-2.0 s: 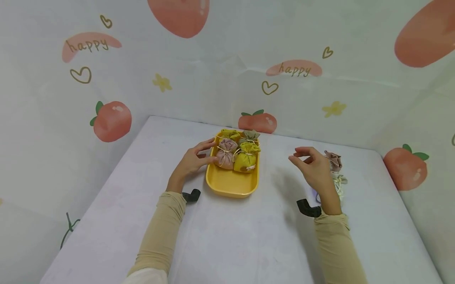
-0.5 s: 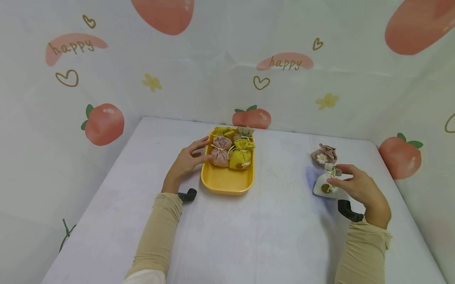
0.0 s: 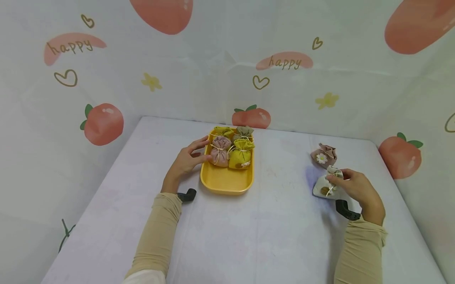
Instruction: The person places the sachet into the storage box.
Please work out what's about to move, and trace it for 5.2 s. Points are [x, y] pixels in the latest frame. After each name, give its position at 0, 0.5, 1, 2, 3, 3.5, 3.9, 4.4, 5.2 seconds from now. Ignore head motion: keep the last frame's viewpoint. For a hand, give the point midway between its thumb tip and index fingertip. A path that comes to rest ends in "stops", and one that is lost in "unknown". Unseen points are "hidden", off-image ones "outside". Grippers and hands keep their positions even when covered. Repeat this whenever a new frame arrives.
white drawstring sachet: [327, 185] [326, 186] [316, 177] [255, 156] [216, 171] stops
right hand: [334, 174] [332, 178] [326, 170] [266, 149] [218, 165] [216, 165] [221, 163] [255, 152] [323, 146]

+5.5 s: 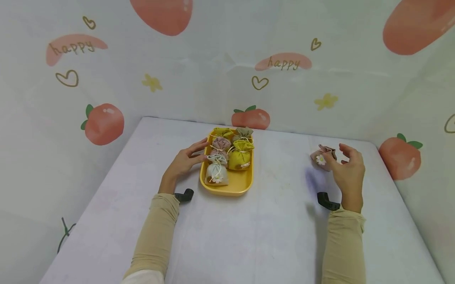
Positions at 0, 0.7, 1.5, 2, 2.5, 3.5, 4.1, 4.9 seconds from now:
pink sachet with white flower: [323, 158] [322, 159] [311, 161] [290, 158] [269, 157] [236, 171] [234, 177] [234, 176]
right hand: [332, 150] [324, 157] [320, 157] [295, 153] [274, 152] [238, 168] [235, 176] [244, 160]

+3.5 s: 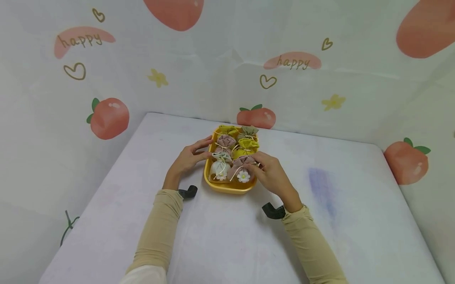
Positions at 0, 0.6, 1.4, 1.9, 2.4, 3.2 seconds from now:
left hand: [210, 148] [210, 148] [211, 148] [205, 134] [214, 119] [236, 128]
right hand: [243, 166] [240, 174] [250, 160] [264, 154] [279, 143] [284, 137]

